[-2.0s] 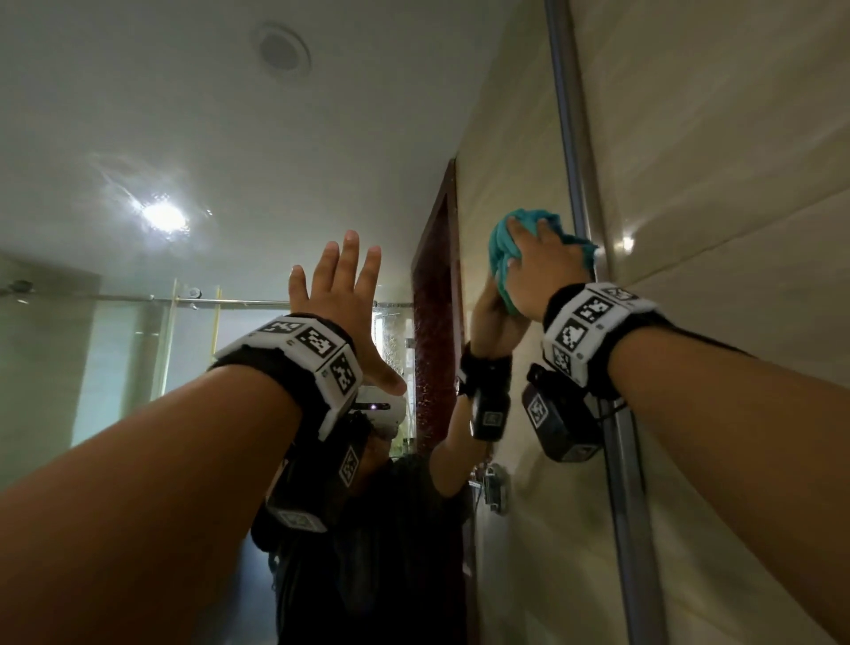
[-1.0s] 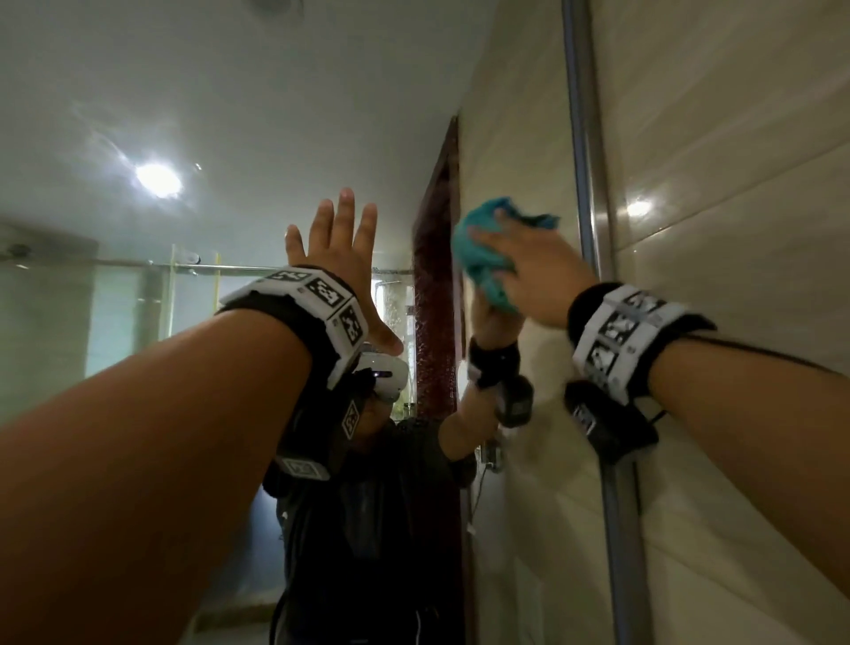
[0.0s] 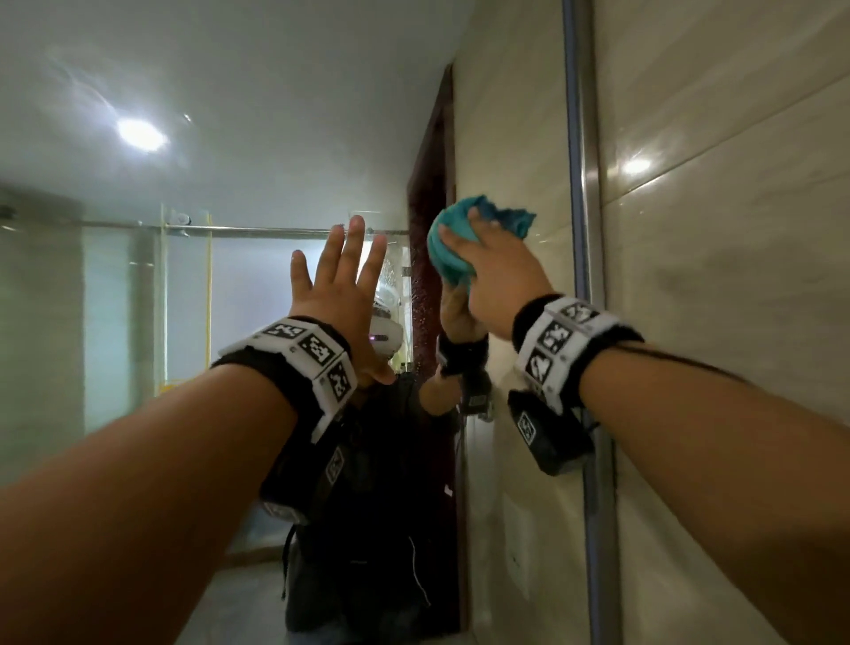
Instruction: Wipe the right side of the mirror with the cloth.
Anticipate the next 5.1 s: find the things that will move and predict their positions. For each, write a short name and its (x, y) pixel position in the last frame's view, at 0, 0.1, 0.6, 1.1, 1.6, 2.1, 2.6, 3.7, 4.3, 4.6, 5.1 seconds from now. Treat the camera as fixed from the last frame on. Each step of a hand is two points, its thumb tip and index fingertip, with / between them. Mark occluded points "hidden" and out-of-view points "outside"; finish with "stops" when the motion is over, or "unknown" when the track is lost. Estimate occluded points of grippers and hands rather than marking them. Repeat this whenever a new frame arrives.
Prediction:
teal cloth: (475, 235) (437, 304) (421, 313) (428, 228) (440, 317) (443, 341) (463, 345) (518, 371) (508, 351) (448, 488) (442, 481)
left hand: (402, 377)/(373, 230) (402, 376)/(374, 230) (404, 373)/(373, 232) (403, 379)/(373, 232) (420, 428)/(395, 286) (419, 430)/(394, 287) (418, 433)/(394, 290) (416, 516)/(409, 372) (415, 515)/(407, 374) (421, 505)/(409, 374) (394, 585)/(392, 442)
right hand: (472, 279)/(443, 215) (438, 356)/(398, 298) (403, 353)/(389, 312) (417, 278)/(392, 209) (437, 354)/(403, 310) (454, 387)/(419, 345) (476, 378)/(441, 342) (499, 400)/(477, 345) (495, 378)/(472, 316) (476, 555)/(419, 516) (458, 541)/(403, 502)

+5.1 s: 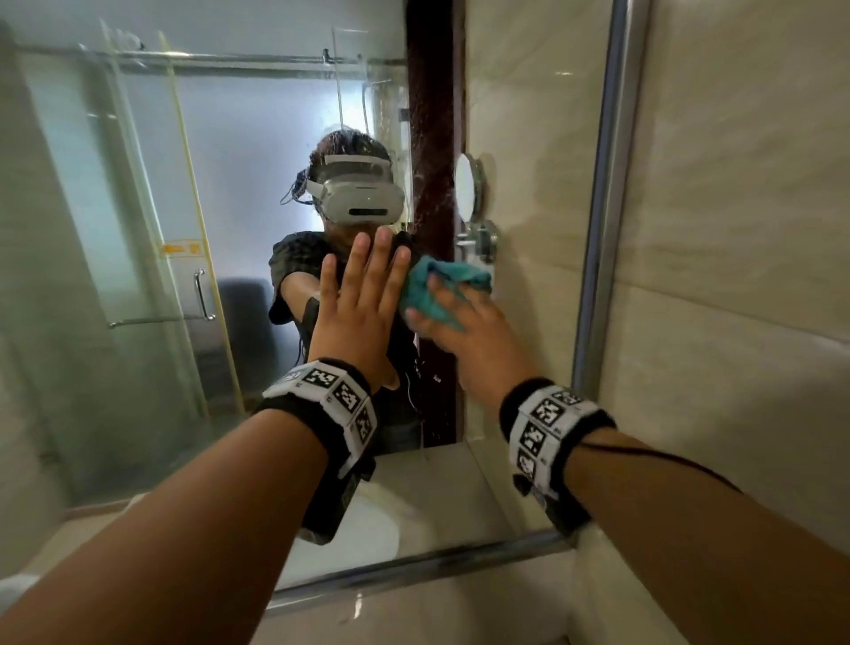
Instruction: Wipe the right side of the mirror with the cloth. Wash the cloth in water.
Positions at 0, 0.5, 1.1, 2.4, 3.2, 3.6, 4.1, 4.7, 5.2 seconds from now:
teal cloth: (445, 289) (557, 258) (471, 297) (513, 471) (457, 640) outside outside outside outside
left hand: (401, 376)/(395, 246) (401, 379)/(395, 247) (403, 436)/(393, 340) (411, 457)/(391, 345) (415, 625)/(412, 544) outside outside outside outside
right hand: (459, 340)/(408, 307) (543, 282)/(532, 230) (471, 354)/(433, 296) (521, 508)/(490, 462) outside/(466, 620) outside outside outside outside

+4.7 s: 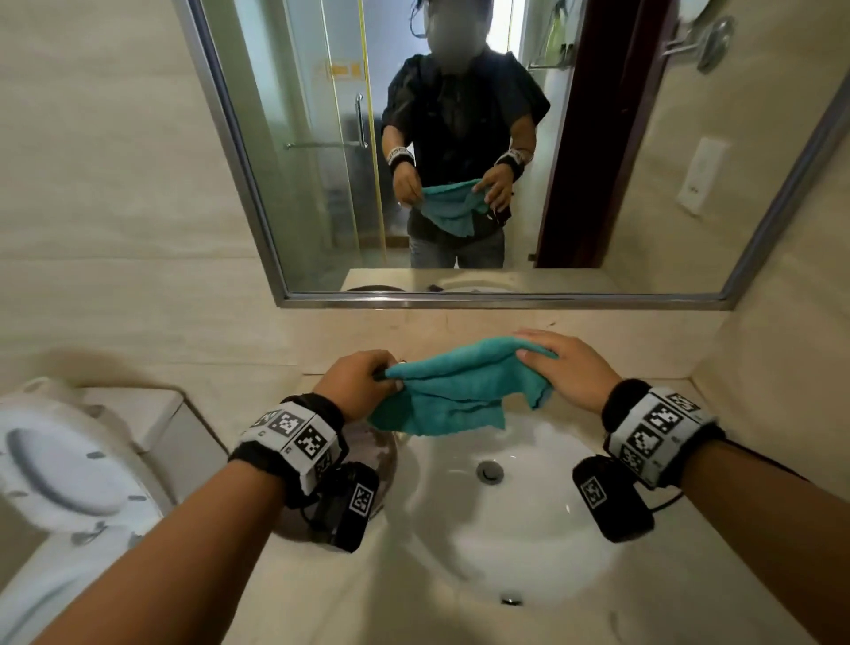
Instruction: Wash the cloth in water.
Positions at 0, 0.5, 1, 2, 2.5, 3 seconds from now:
teal cloth: (460, 386) (400, 396) (398, 399) (375, 392) (337, 415) (304, 415)
left hand: (399, 380)/(398, 382) (358, 403)/(350, 383) (325, 357)/(328, 346) (304, 368)/(295, 384) (331, 416)/(338, 394) (280, 435)/(265, 391)
right hand: (517, 354)/(501, 343) (469, 338)/(455, 342) (458, 358)/(462, 349) (426, 355)/(438, 367) (318, 399)/(334, 386) (315, 394)/(300, 383)

